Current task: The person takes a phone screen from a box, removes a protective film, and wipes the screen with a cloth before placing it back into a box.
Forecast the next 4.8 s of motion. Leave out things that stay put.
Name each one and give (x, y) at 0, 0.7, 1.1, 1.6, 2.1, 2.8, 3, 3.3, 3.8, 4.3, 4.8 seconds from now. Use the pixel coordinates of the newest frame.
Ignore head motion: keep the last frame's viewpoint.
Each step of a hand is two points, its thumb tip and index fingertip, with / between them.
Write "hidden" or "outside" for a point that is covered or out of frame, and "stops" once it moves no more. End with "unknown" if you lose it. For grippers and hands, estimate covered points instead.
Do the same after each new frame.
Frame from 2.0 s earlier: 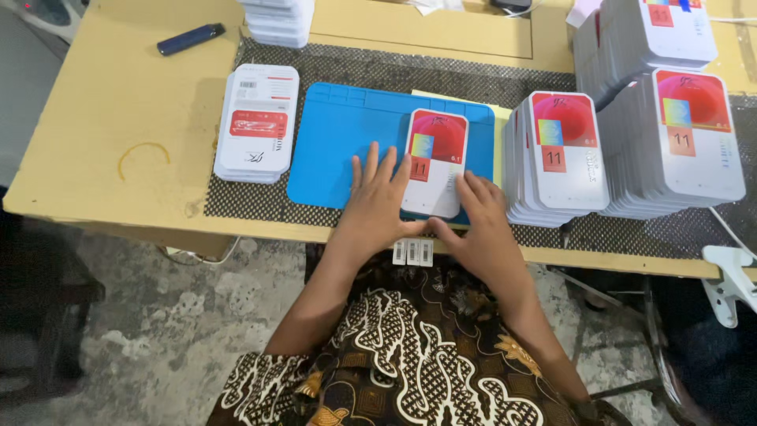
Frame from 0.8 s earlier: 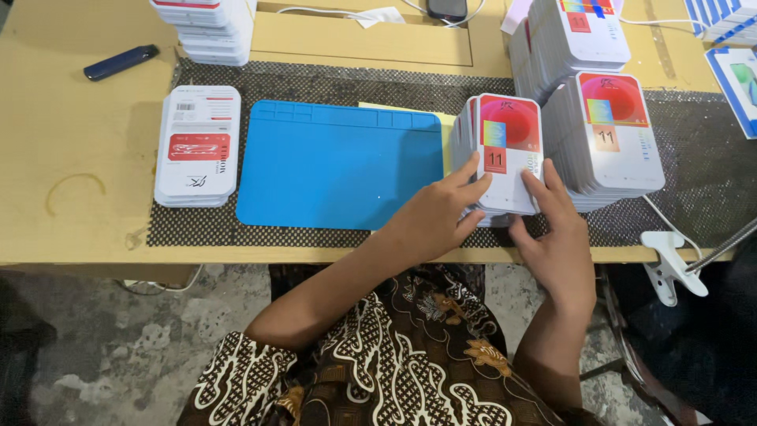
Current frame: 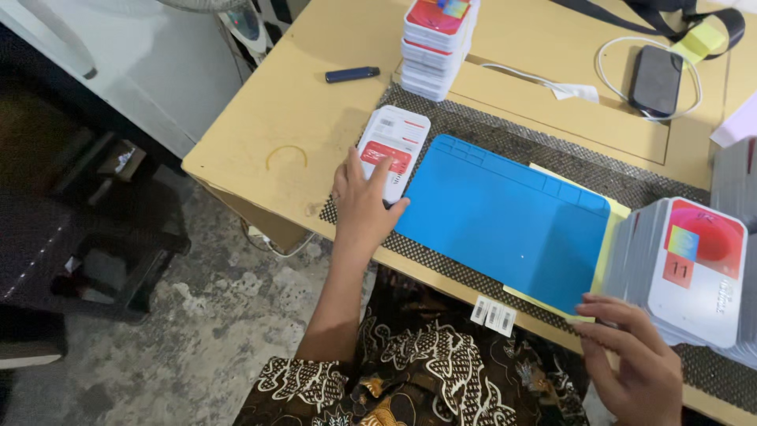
white and red screen box: (388, 154) (421, 166) (509, 276) (537, 235) (537, 236) (550, 236) (552, 235) (552, 235) (555, 238) (519, 220) (512, 226)
left hand: (406, 200)/(390, 161) (396, 208)/(403, 166) (480, 242)/(487, 252) (398, 193)/(397, 164) (516, 273)/(513, 220) (566, 289)/(567, 238) (564, 289)/(576, 236) (566, 287)/(584, 237) (538, 240)/(563, 200) (487, 224)/(476, 195) (497, 260)/(495, 246)
right hand: (585, 333)/(574, 329) (538, 314)/(547, 274) (543, 302)/(553, 261) (541, 274)/(554, 250) (525, 291)/(564, 246) (538, 289)/(582, 251) (552, 287)/(578, 253) (555, 286)/(578, 252) (521, 283)/(565, 258) (510, 258)/(582, 210) (520, 269)/(570, 222)

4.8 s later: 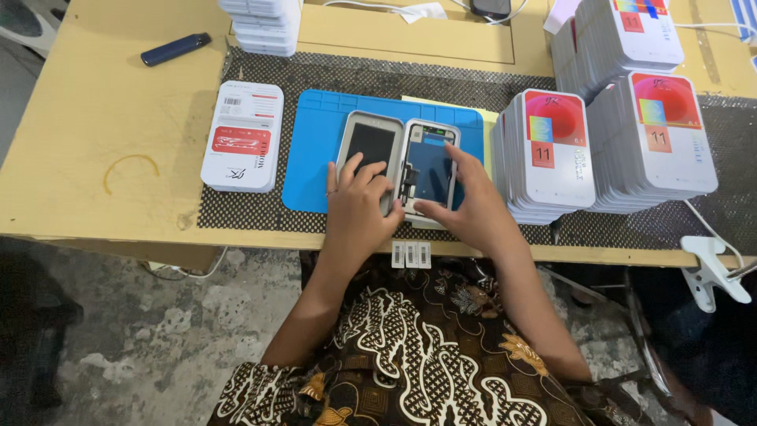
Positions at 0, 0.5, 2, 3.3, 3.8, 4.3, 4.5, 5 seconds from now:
black phone screen: (428, 172) (420, 175) (439, 149) (433, 162) (441, 153) stops
left hand: (397, 203)/(391, 191) (409, 225)/(394, 186) (424, 192)/(427, 177) (425, 202)/(413, 185) (391, 180)/(385, 141) (400, 182)/(401, 150) (395, 183)/(405, 152) (403, 186)/(407, 148)
right hand: (418, 205)/(447, 144) (450, 140)/(444, 131) (441, 178)/(444, 169) (431, 189)/(436, 174) (435, 181)/(442, 161) (437, 180)/(455, 151) (443, 178)/(457, 149) (432, 186)/(457, 149)

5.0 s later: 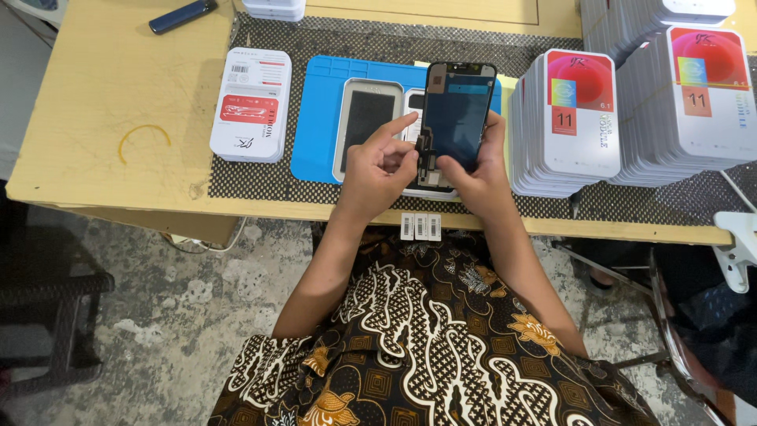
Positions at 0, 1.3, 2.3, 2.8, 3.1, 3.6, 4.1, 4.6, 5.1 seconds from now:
black phone screen: (457, 124) (464, 125) (458, 133) (456, 135) (463, 128) (456, 114) (444, 99) stops
left hand: (412, 155)/(415, 114) (414, 158)/(418, 124) (426, 166)/(426, 141) (422, 164)/(422, 142) (428, 172)/(427, 131) (433, 176)/(419, 108) (419, 161)/(403, 99) (405, 155)/(406, 100) (403, 150)/(404, 107)
right hand: (443, 156)/(470, 115) (448, 149)/(484, 115) (449, 153)/(478, 124) (441, 156)/(478, 125) (442, 146)/(480, 121) (456, 138)/(478, 103) (432, 160)/(471, 95) (461, 156)/(472, 105) (465, 158)/(473, 111)

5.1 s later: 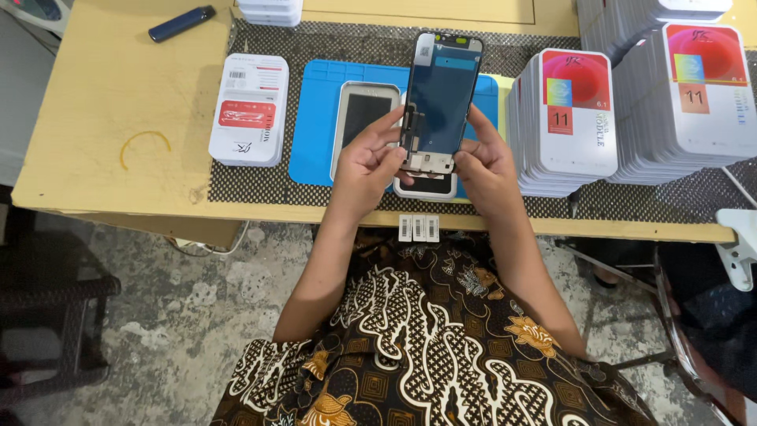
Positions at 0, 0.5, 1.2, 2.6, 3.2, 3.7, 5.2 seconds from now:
black phone screen: (440, 103) (438, 114) (437, 133) (433, 156) (428, 175) (426, 180) (473, 121)
left hand: (400, 151)/(400, 108) (393, 140)/(400, 110) (398, 148)/(404, 132) (400, 149)/(409, 126) (397, 160)/(408, 118) (396, 167)/(415, 126) (414, 157)/(431, 154)
right hand: (463, 158)/(471, 111) (461, 153)/(453, 120) (467, 151)/(451, 149) (464, 159)/(488, 105) (450, 181)/(458, 124) (452, 181)/(452, 128) (491, 140)/(569, 89)

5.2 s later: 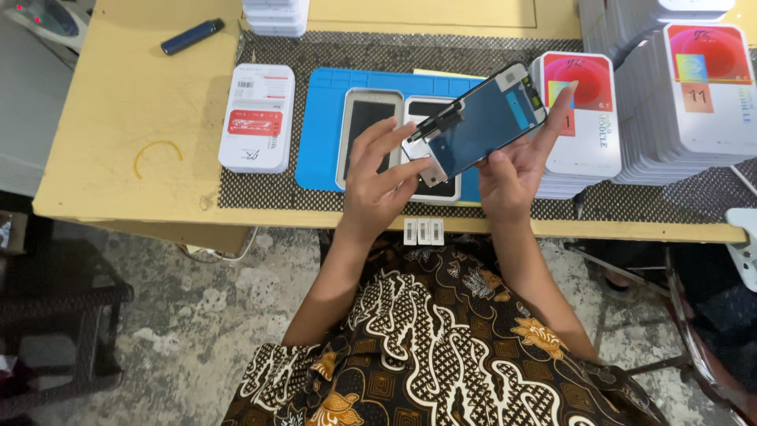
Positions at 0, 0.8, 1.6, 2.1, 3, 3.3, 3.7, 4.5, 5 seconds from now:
black phone screen: (475, 125) (442, 123) (444, 141) (436, 133) (425, 132) (425, 132) (425, 129) (426, 133) (425, 136)
left hand: (418, 162)/(435, 159) (391, 158)/(396, 138) (399, 177)/(394, 140) (382, 166)/(375, 131) (373, 165)/(360, 133) (373, 163)/(359, 133) stops
right hand: (494, 144)/(571, 92) (511, 137)/(534, 99) (514, 137)/(520, 132) (501, 151)/(496, 155) (499, 162)/(500, 168) (500, 163)/(498, 167) (501, 164)/(500, 167) (499, 154)/(499, 158) (501, 144)/(497, 149)

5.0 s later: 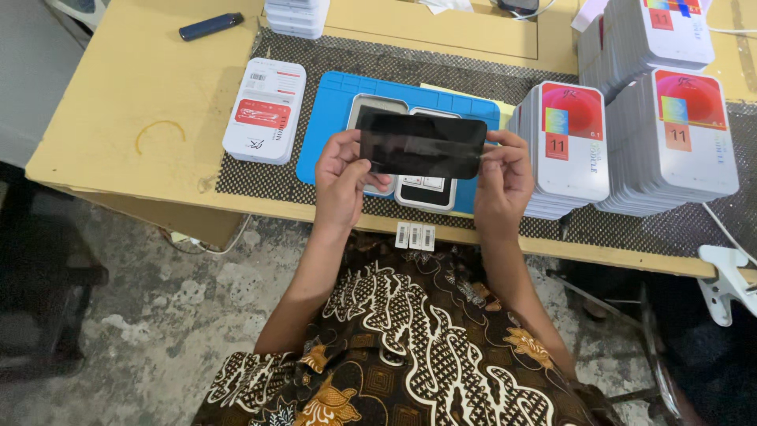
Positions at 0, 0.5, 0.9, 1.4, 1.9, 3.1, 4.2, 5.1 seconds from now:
black phone screen: (423, 144) (419, 153) (409, 156) (400, 154) (400, 153) (424, 179) (430, 177) (429, 170)
left hand: (367, 161)/(363, 135) (358, 163)/(360, 138) (347, 158)/(352, 138) (339, 151)/(344, 134) (339, 156)/(343, 137) (367, 160)/(370, 157) (377, 156)/(378, 156) (367, 152)/(380, 147)
right hand: (495, 159)/(490, 164) (491, 165)/(494, 159) (470, 169)/(469, 170) (460, 170)/(456, 170) (460, 169)/(455, 171) (498, 164)/(492, 171) (504, 160)/(501, 165) (495, 163)/(492, 169)

